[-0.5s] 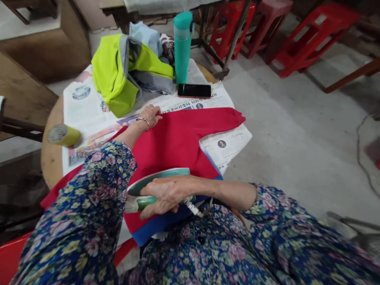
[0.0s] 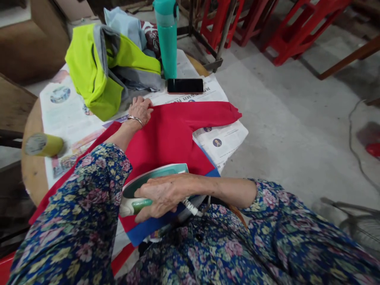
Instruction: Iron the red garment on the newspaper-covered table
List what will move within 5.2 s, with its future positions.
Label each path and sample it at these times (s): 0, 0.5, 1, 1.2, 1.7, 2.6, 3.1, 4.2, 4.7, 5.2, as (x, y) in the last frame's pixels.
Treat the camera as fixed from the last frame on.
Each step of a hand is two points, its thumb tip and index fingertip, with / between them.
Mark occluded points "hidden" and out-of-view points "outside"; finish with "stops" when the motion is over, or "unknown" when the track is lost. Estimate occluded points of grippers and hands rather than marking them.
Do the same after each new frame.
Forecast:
teal and white iron: (160, 208) (173, 215) (212, 172) (201, 169) (215, 148) (226, 196) (213, 167) hidden (178, 126) (185, 136)
left hand: (151, 111)/(152, 106) (139, 168)/(139, 151) (186, 177)/(178, 157) (190, 185)/(175, 160) (189, 191)/(193, 176) (190, 193)/(186, 176) (190, 193)/(188, 178) (187, 168)/(184, 153) (188, 169)/(185, 155) (171, 150)/(170, 138)

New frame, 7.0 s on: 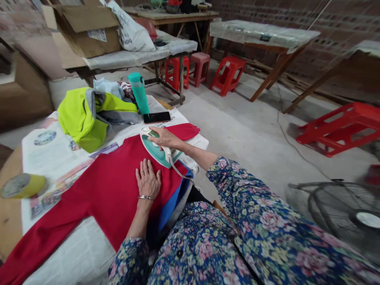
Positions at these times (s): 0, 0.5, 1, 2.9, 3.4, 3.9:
teal and white iron: (159, 147) (171, 161) (172, 143) (164, 201) (148, 230) (187, 234)
right hand: (146, 138)/(144, 130) (162, 154)/(157, 142) (162, 133)/(159, 128) (159, 205)/(152, 202) (139, 240)/(132, 243) (194, 237)/(171, 246)

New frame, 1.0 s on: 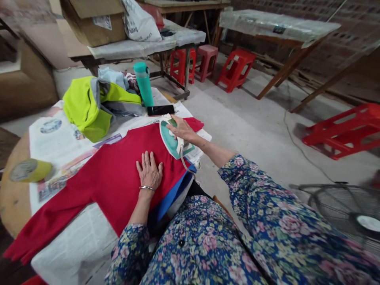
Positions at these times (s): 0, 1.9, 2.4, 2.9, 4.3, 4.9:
teal and white iron: (175, 137) (165, 192) (148, 218) (186, 224) (179, 156) (168, 140)
right hand: (165, 127)/(163, 121) (160, 196)/(153, 193) (140, 226)/(133, 229) (193, 228)/(171, 234) (173, 153)/(168, 139) (162, 133)/(157, 123)

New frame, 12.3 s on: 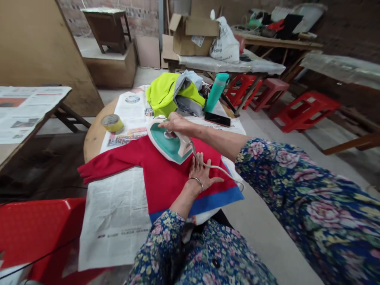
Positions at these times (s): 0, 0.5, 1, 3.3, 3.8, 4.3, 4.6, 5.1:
teal and white iron: (169, 141) (157, 161) (173, 121) (196, 186) (178, 186) (213, 213) (266, 204) (233, 167)
right hand: (155, 127)/(166, 128) (137, 143)/(147, 147) (165, 117)/(172, 112) (183, 185)/(185, 177) (160, 183)/(155, 178) (213, 230)/(207, 218) (257, 197)/(264, 198) (228, 155)/(235, 156)

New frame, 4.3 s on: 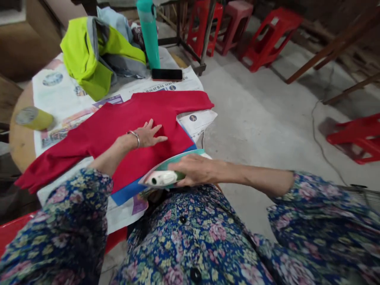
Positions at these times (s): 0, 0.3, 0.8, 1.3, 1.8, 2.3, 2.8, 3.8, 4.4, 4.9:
teal and white iron: (173, 173) (214, 149) (184, 126) (170, 108) (153, 97) (126, 102) (113, 133) (135, 142) (146, 167) (181, 157)
left hand: (167, 140)/(160, 128) (172, 147)/(164, 130) (185, 158)/(167, 137) (166, 137)/(157, 126) (180, 146)/(161, 129) (168, 143)/(166, 131) (180, 145)/(186, 135) (171, 173)/(174, 160) (134, 132)/(141, 128) (155, 129)/(159, 121)
right hand: (174, 186)/(169, 179) (205, 146)/(212, 145) (178, 116)/(182, 114) (162, 101)/(166, 100) (141, 96)/(142, 95) (113, 102)/(115, 99) (95, 133)/(102, 130) (120, 140)/(123, 139) (139, 186)/(132, 180) (179, 166)/(170, 159)

